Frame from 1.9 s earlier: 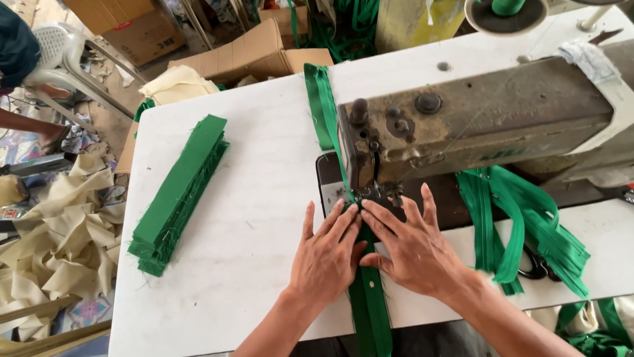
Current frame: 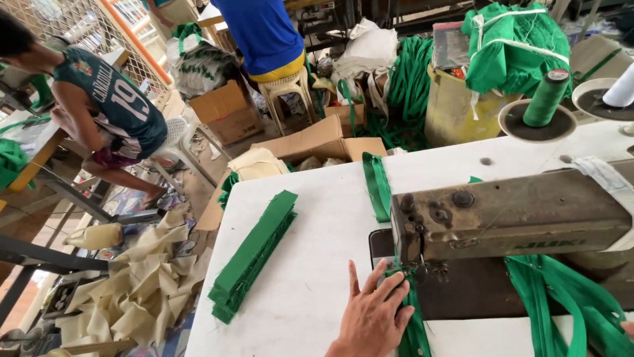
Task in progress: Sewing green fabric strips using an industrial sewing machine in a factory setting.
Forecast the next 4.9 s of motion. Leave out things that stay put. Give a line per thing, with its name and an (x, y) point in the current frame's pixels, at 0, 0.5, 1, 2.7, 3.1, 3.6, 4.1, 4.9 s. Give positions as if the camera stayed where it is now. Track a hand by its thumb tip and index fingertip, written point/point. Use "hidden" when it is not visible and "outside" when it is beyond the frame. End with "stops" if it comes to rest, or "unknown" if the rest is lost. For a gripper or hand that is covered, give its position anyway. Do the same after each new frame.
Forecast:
green zipper: (417, 329) (418, 337) (420, 349) (420, 327) (419, 331) (417, 334) (420, 346) (411, 344)
green fabric strip: (405, 339) (405, 350) outside (407, 341) (407, 343) (407, 340) (411, 346) (423, 352)
left hand: (413, 308)/(408, 286) (412, 303)/(408, 283) (409, 303)/(408, 284) (415, 299)/(412, 282) (413, 302)/(411, 285) (401, 301)/(409, 277) (408, 304)/(415, 302) (408, 306)/(419, 310)

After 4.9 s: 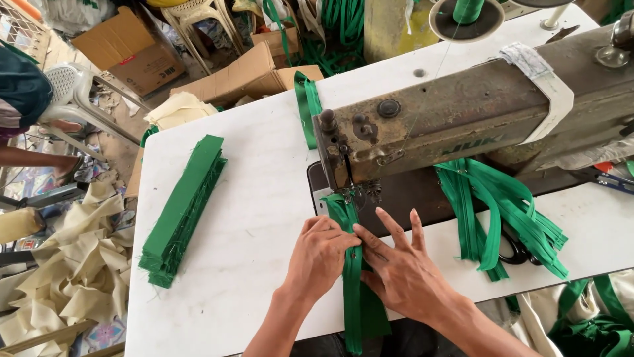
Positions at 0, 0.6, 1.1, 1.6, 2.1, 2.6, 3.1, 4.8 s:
green zipper: (353, 273) (358, 275) (357, 273) (357, 269) (356, 265) (361, 260) (362, 259) (367, 257)
green fabric strip: (365, 278) (347, 269) (347, 266) (346, 265) (345, 251) (345, 253) (346, 253) (343, 235)
left hand: (348, 238)/(358, 240) (345, 249)/(337, 223) (347, 249)/(337, 225) (348, 246)/(345, 214) (342, 240)/(341, 209) (346, 240)/(343, 211) (348, 240)/(343, 211) (345, 236)/(352, 218)
right hand: (362, 272)/(355, 243) (366, 275)/(361, 252) (366, 275)/(363, 249) (364, 272)/(364, 246) (362, 254)/(360, 232) (371, 253)/(370, 246) (373, 257)/(368, 246) (464, 240)/(468, 203)

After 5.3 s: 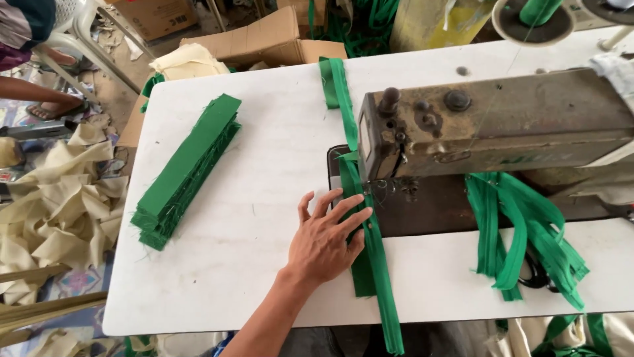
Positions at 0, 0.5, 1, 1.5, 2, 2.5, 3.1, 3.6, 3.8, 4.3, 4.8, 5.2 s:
green zipper: (376, 254) (376, 254) (385, 231) (388, 224) (376, 248) (381, 247) (367, 248) stops
left hand: (357, 232)/(369, 216) (356, 232)/(367, 219) (361, 222)/(356, 211) (364, 221)/(362, 224) (357, 230)/(354, 237) (356, 219)/(353, 231) (343, 193)/(343, 208) (343, 186)/(344, 201) (338, 177)/(344, 184) (347, 213)/(349, 198) (356, 261)/(356, 222) (360, 260)/(363, 217)

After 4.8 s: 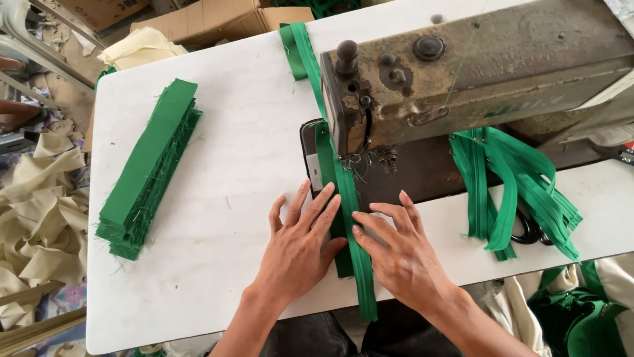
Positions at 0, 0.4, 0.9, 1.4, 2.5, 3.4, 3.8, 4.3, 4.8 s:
green zipper: (355, 220) (356, 224) (355, 206) (353, 198) (347, 180) (344, 167) (344, 169) (329, 138) (329, 147)
green fabric strip: (334, 200) (336, 200) (330, 178) (327, 168) (324, 152) (319, 137) (319, 140) (313, 128) (313, 133)
left hand: (344, 240)/(339, 199) (349, 239)/(347, 192) (344, 221)/(346, 189) (339, 214)/(346, 192) (341, 201)/(343, 185) (344, 197)/(342, 182) (345, 196)/(343, 185) (348, 181)/(340, 179) (332, 179)/(328, 194)
right hand: (371, 242)/(358, 234) (374, 247)/(357, 236) (371, 225)/(353, 216) (369, 212)/(353, 207) (361, 196)/(351, 192) (360, 185)/(352, 193) (363, 185)/(353, 189) (358, 171)/(354, 172) (359, 179)/(359, 184)

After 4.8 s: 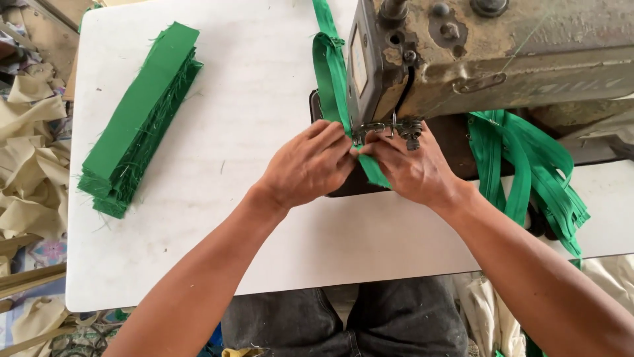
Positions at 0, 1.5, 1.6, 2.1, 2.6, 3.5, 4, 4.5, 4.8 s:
green zipper: (343, 111) (352, 136) (354, 134) (355, 141) (356, 140) (347, 125) (346, 130) (362, 177) (364, 186)
green fabric strip: (327, 94) (335, 110) (335, 108) (334, 112) (335, 110) (328, 90) (326, 84) hidden hidden
left hand: (342, 146)/(336, 162) (349, 202)/(358, 159) (350, 202)/(359, 160) (351, 210)/(358, 157) (352, 205)/(357, 158) (357, 171)/(353, 160) (356, 168)/(350, 156) (361, 168)/(356, 158) (363, 179)/(357, 172)
right hand: (371, 150)/(369, 156) (375, 198)/(365, 168) (375, 196)/(373, 180) (370, 201)/(369, 195) (371, 200)/(370, 188) (594, 185)/(608, 226) unknown

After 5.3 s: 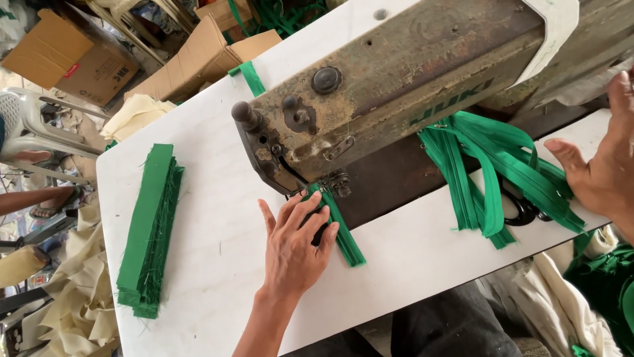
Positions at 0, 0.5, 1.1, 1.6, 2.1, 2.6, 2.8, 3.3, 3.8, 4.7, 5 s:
green zipper: (334, 216) (332, 215) (331, 212) (332, 210) (294, 196) (258, 178) (251, 171) (237, 151) (232, 129) (229, 124) (229, 124)
green fabric strip: hidden hidden hidden hidden (248, 116) (263, 136) (260, 131) (253, 116) (243, 103) stops
left hand: (334, 224)/(328, 215) (331, 218)/(324, 210) (331, 219)/(322, 210) (330, 214)/(320, 203) (310, 208)/(304, 167) (297, 190)/(300, 166) (294, 183)/(301, 159) (288, 161)/(291, 136) (293, 146)/(278, 118) (145, 199)/(147, 208) (184, 205)/(165, 219)
right hand: (553, 143)/(618, 83) (549, 141)/(612, 82) (541, 143)/(585, 99) (562, 176)/(614, 154) (339, 328)/(339, 251) (330, 328)/(329, 246) (330, 316)/(327, 239) (321, 287)/(320, 217) (323, 266)/(332, 205) (333, 258)/(342, 210) (331, 258)/(341, 210)

